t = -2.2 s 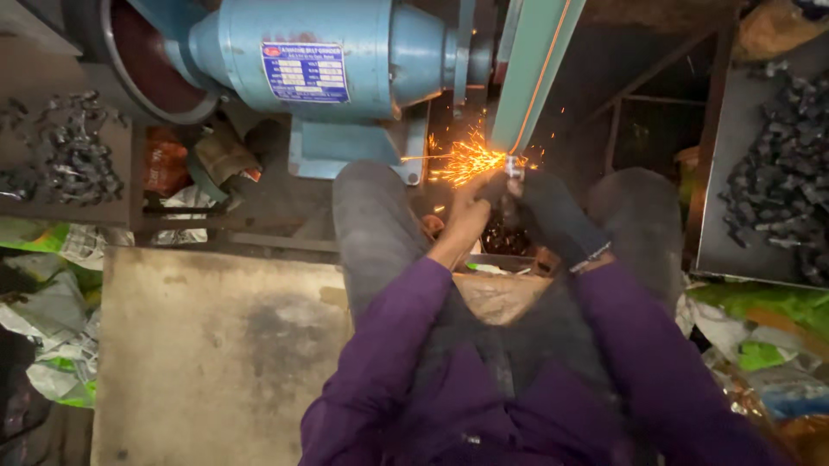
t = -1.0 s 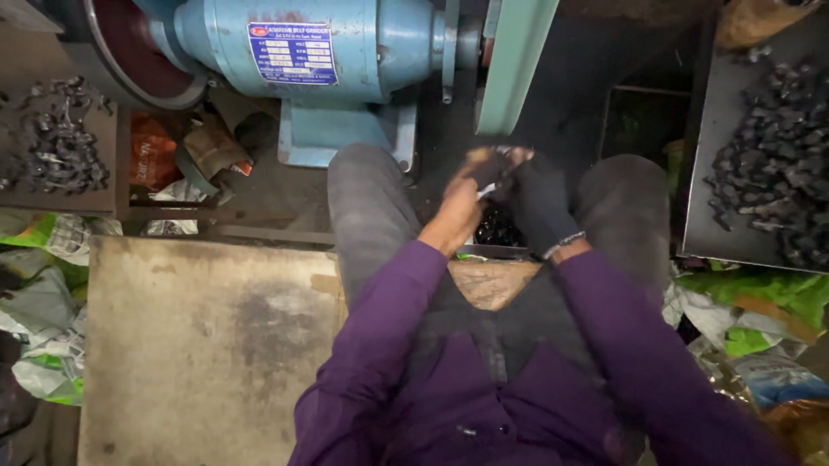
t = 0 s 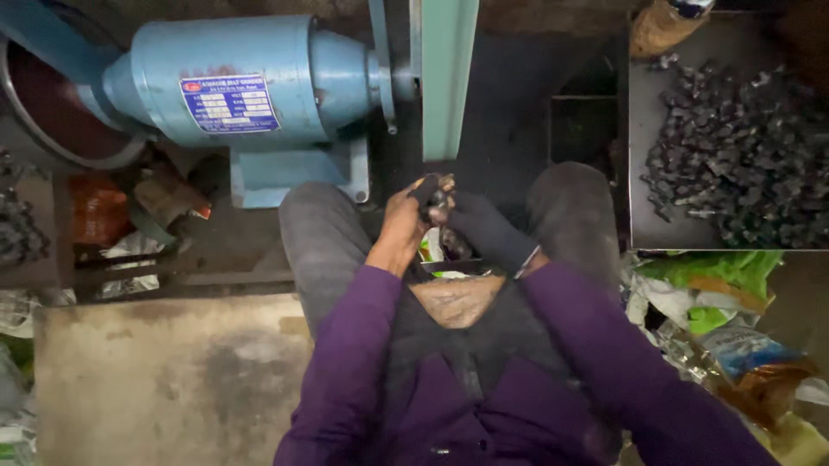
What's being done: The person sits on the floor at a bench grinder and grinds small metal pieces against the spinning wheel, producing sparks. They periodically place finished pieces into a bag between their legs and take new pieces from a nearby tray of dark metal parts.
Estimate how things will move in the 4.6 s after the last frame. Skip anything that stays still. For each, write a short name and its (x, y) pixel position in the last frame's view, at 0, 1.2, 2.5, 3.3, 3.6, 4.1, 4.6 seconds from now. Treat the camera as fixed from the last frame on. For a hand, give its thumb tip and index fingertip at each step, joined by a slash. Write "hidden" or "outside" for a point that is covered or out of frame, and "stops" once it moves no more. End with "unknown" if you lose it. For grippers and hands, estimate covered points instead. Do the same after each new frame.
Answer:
small dark metal piece: hidden hidden (449, 169) (446, 175) (451, 191) (461, 164) (442, 178)
left hand: (429, 183)/(442, 180) (453, 268)/(465, 237) (433, 196)/(442, 181) (441, 184)/(455, 168) (430, 202)/(437, 179) (445, 187)/(453, 163) (435, 185)/(442, 185)
right hand: (440, 209)/(441, 220) (655, 76)/(671, 62) (450, 174)/(445, 181) (456, 171)/(449, 177) (454, 204)/(451, 193) (472, 165)/(461, 171) (441, 189)/(436, 197)

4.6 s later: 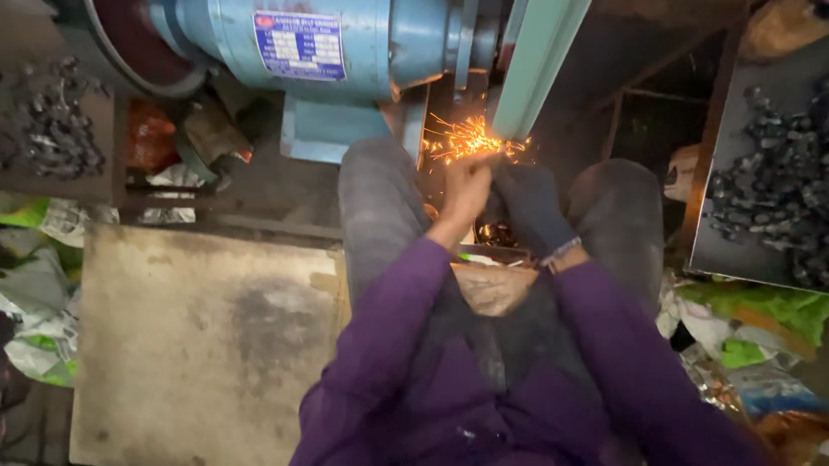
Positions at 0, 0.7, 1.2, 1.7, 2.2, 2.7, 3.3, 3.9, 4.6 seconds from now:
small dark metal piece: (499, 159) (533, 143) hidden hidden hidden hidden hidden hidden hidden
small dark metal piece: hidden hidden hidden (493, 182) (506, 152) (502, 173) (506, 176) (511, 155) (498, 175)
left hand: (489, 165)/(496, 166) (509, 184)/(521, 155) (526, 258)/(576, 231) (488, 183)/(486, 166) (483, 176)/(495, 163) (493, 171)/(513, 164) (484, 181)/(494, 161) (496, 174)/(510, 152) (481, 170)/(496, 161)
right hand: (497, 171)/(489, 178) (550, 132)/(537, 142) (749, 92)/(767, 84) (501, 198)/(505, 190) (511, 157)/(504, 164) (510, 176)/(499, 184) (506, 191)/(503, 172) (520, 172)/(517, 170) (493, 190)/(498, 185)

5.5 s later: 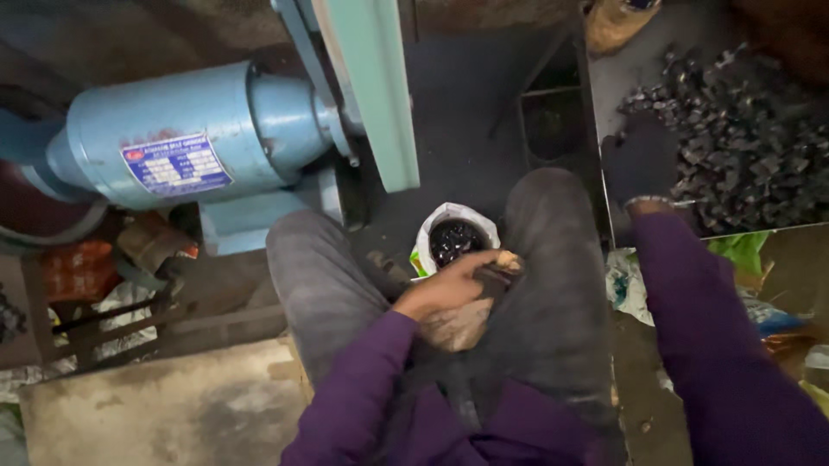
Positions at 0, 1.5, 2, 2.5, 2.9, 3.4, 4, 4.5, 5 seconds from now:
small dark metal piece: hidden (421, 208) (422, 196) (431, 181) (424, 204) (415, 206) (450, 180) hidden hidden
left hand: (479, 290)/(511, 261) (411, 202)/(426, 196) (412, 212)/(419, 196) (427, 213)/(429, 186) (412, 226)/(411, 192) (407, 205)/(418, 201) (434, 220)/(441, 193) (467, 278)/(499, 250) (406, 232)/(402, 205)
right hand: (613, 134)/(630, 119) (426, 215)/(419, 223) (427, 211)/(424, 212) (443, 182)/(429, 189) (428, 226)/(423, 220) (413, 221)/(409, 229) (457, 171)/(448, 175) (617, 120)/(627, 112) (426, 233)/(429, 242)

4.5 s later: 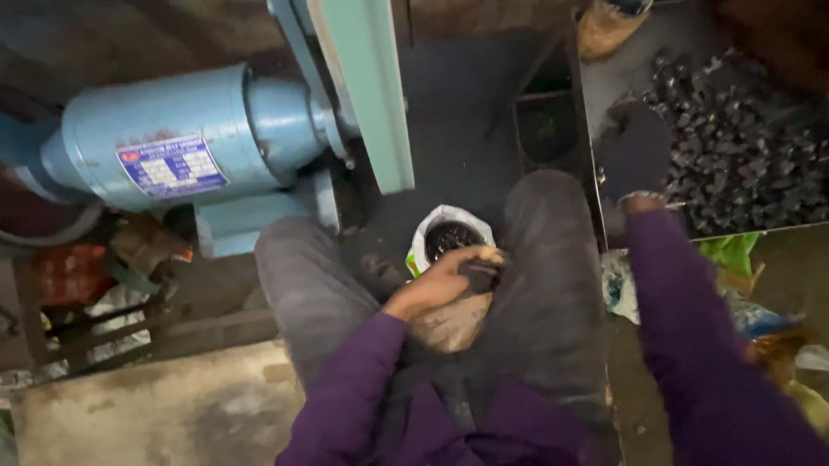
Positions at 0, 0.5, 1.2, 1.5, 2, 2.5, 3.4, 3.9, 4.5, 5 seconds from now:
small dark metal piece: hidden (423, 238) (417, 199) (412, 217) (418, 197) (427, 183) (411, 215) (438, 179) hidden hidden
left hand: (463, 279)/(495, 251) (402, 233)/(399, 207) (404, 239)/(407, 206) (401, 208)/(417, 206) (406, 211)/(416, 200) (421, 210)/(426, 186) (400, 211)/(413, 202) (426, 223)/(430, 189) (472, 292)/(505, 260) (397, 229)/(391, 207)
right hand: (610, 122)/(620, 114) (422, 235)/(425, 243) (416, 213)/(414, 212) (419, 220)/(412, 240) (424, 212)/(418, 211) (434, 184)/(427, 189) (407, 242)/(409, 242) (430, 197)/(435, 186) (598, 164)/(617, 155) (416, 239)/(418, 231)

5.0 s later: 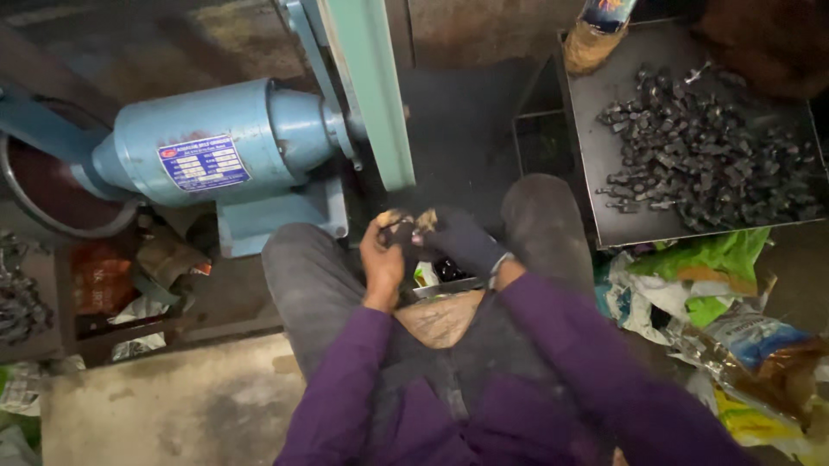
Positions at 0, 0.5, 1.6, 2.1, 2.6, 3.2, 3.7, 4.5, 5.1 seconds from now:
small dark metal piece: (408, 224) (420, 196) (420, 211) (428, 191) (418, 205) (423, 202) hidden hidden hidden
small dark metal piece: hidden hidden hidden hidden hidden hidden hidden (418, 218) (418, 197)
left hand: (402, 232)/(396, 211) (408, 222)/(412, 205) (407, 219)/(414, 207) (430, 215)/(439, 194) (411, 220)/(415, 201) (408, 220)/(417, 201) (474, 320)/(503, 284) (402, 240)/(401, 208) (409, 231)/(412, 206)
right hand: (418, 238)/(421, 232) (420, 199)/(415, 208) (426, 222)/(423, 211) (438, 187)/(427, 193) (415, 217)/(415, 223) (427, 190)/(425, 193) (570, 169)/(579, 159) (429, 218)/(435, 198) (419, 204)/(414, 210)

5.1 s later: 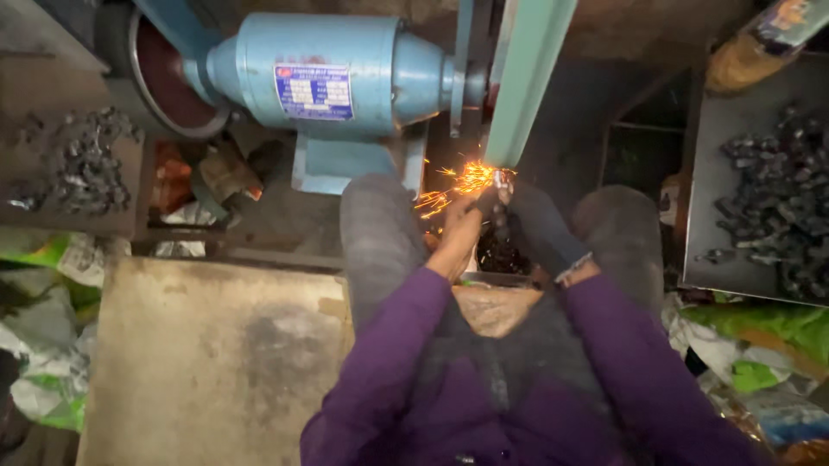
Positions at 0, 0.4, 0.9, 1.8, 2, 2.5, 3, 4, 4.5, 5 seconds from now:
small dark metal piece: (501, 181) (501, 184) (499, 183) (508, 183) (500, 182) (490, 207) (526, 169) hidden hidden hidden
left hand: (480, 213)/(490, 189) (485, 208)/(493, 183) (495, 187)/(512, 181) (493, 200)/(509, 184) (482, 211)/(496, 189) (477, 196)/(487, 192) (503, 194)/(518, 176) (498, 279)/(529, 249) (498, 264)/(517, 231) (499, 259)/(517, 231)
right hand: (504, 189)/(496, 193) (505, 201)/(503, 190) (508, 177)/(503, 188) (515, 196)/(508, 208) (498, 207)/(490, 213) (482, 221)/(476, 221) (537, 159)/(530, 162) (787, 110)/(799, 110) (737, 152)/(760, 127) (711, 177)/(715, 156)

